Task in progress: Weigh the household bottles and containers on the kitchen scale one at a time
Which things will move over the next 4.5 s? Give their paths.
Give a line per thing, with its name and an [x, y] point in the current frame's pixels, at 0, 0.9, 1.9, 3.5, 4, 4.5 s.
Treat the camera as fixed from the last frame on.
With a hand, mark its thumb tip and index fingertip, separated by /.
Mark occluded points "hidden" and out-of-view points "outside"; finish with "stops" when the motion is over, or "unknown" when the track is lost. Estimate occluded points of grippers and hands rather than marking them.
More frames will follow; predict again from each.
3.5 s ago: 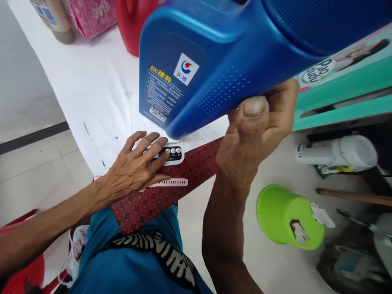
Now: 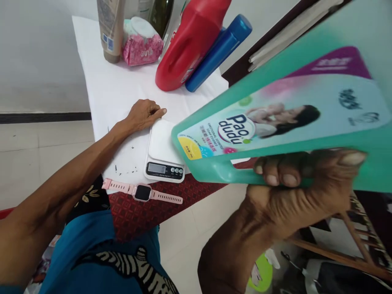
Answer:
green Paodudu detergent jug: [288, 123] hidden [235, 95] [145, 4] [151, 14] [150, 14]
red OMO detergent jug: [190, 42] [190, 42] [190, 42] [190, 42] [204, 23] [237, 64]
left hand: [164, 110]/[157, 120] [162, 102]/[156, 118] [145, 78]/[146, 105] [151, 79]/[116, 62] [152, 79]/[119, 62] [153, 81]/[122, 63]

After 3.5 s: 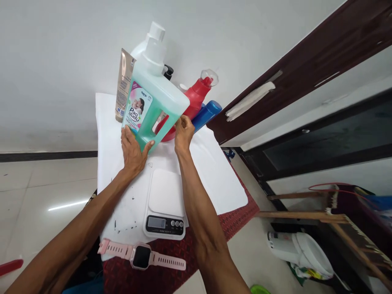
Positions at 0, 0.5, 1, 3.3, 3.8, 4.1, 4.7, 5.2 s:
blue motor oil bottle: [206, 115] [206, 115] [206, 115] [206, 115] [206, 115] [206, 115] [198, 119] [204, 137]
green Paodudu detergent jug: [152, 96] [155, 100] [154, 101] [151, 108] [153, 106] [147, 103] [151, 99] [155, 100]
red OMO detergent jug: [193, 100] [193, 113] [217, 143] [281, 189] [302, 197] [293, 193] [282, 194] [282, 194]
left hand: [153, 140]/[127, 125] [154, 139]/[129, 124] [155, 140]/[131, 124] [161, 144]/[124, 122] [162, 142]/[124, 122] [159, 141]/[125, 122] [155, 140]/[128, 123] [154, 139]/[129, 125]
right hand: [175, 114]/[175, 120] [187, 112]/[183, 128] [243, 149]/[217, 166] [281, 203]/[268, 217] [294, 186]/[274, 187] [287, 182]/[265, 172] [197, 115]/[214, 117] [204, 131]/[211, 130]

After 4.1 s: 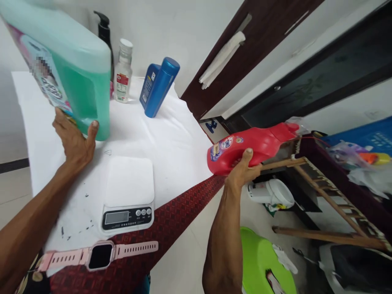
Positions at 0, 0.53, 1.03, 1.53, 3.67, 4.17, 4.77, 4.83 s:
blue motor oil bottle: [158, 87] [153, 89] [156, 108] [127, 181] hidden [111, 143] stops
green Paodudu detergent jug: [70, 75] [71, 68] [75, 68] [81, 76] [75, 74] [60, 67] [82, 74] [97, 78]
red OMO detergent jug: [248, 149] [238, 154] stops
left hand: [103, 125]/[56, 108] [97, 123]/[60, 110] [96, 123]/[63, 111] [94, 122]/[67, 113] [97, 123]/[60, 110] [76, 119]/[51, 109] [64, 119]/[43, 107] [67, 119]/[47, 107]
right hand: [241, 139]/[225, 134] [151, 84]/[174, 84] [159, 101]/[169, 100] [149, 175]/[170, 144] unknown

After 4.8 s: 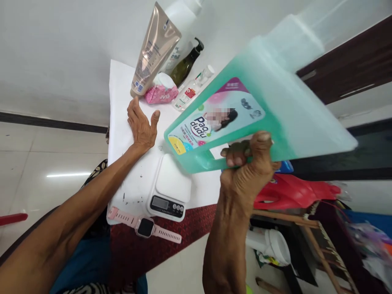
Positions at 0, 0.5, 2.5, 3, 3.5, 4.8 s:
green Paodudu detergent jug: [248, 110] [249, 161] [259, 145] [261, 143] stops
white digital kitchen scale: [170, 188] [170, 188] [170, 188] [170, 188] [174, 182] [180, 168]
left hand: [158, 112]/[138, 95] [160, 113]/[147, 100] [165, 114]/[155, 105] [177, 146]/[162, 121] [178, 211]/[171, 175] [165, 87]/[148, 49]
right hand: [273, 125]/[249, 157] [272, 197]/[245, 208] [260, 148]/[258, 148] [184, 224]/[206, 201] [179, 211]/[187, 199] [178, 226]/[178, 210]

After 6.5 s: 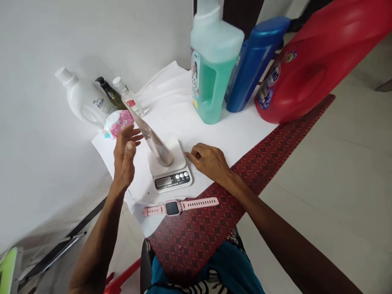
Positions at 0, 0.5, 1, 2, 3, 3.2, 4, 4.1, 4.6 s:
beige squeeze tube: [152, 139] [153, 139] [174, 77] [183, 71] stops
small clear bottle with white cap: [129, 96] [129, 96] [129, 96] [126, 92] [151, 132] [159, 139] [163, 138] [173, 121] [258, 93]
left hand: [136, 141]/[136, 128] [169, 161]/[156, 145] [190, 99]/[178, 93] [143, 99]/[118, 91] [168, 142]/[154, 129] [175, 149]/[158, 133] [180, 144]/[166, 134] [196, 134]/[181, 124] [266, 110]/[248, 95]
right hand: [189, 152]/[194, 161] [190, 152]/[191, 157] [191, 154]/[190, 157] [190, 152]/[192, 159] [190, 151]/[190, 156] [189, 151]/[190, 155] [189, 151]/[189, 154] stops

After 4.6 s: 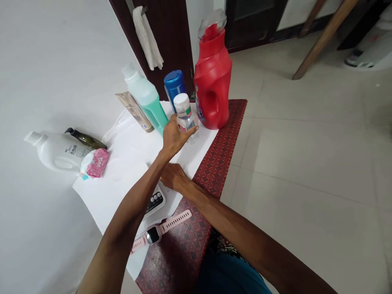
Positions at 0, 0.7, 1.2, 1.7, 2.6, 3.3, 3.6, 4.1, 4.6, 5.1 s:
pink wet wipes pack: [95, 163] [95, 162] [97, 164] [102, 170] [132, 184] [139, 166] [175, 146] [176, 152] [180, 152] [180, 152]
left hand: [196, 127]/[182, 120] [106, 163]/[85, 161] [101, 172]/[86, 174] [106, 176]/[91, 173] [108, 200]/[92, 178] [138, 174]/[123, 162] [172, 156]/[162, 137] [160, 160]/[152, 138] [79, 155]/[57, 159] [63, 159]/[63, 166]
right hand: [160, 173]/[159, 175] [158, 174]/[163, 177] [158, 173]/[164, 177] [158, 173]/[163, 176] [159, 172]/[163, 173] [162, 173]/[163, 176] [159, 178]/[161, 178] [162, 173]/[163, 176] [160, 171]/[166, 177] [160, 171]/[166, 177]

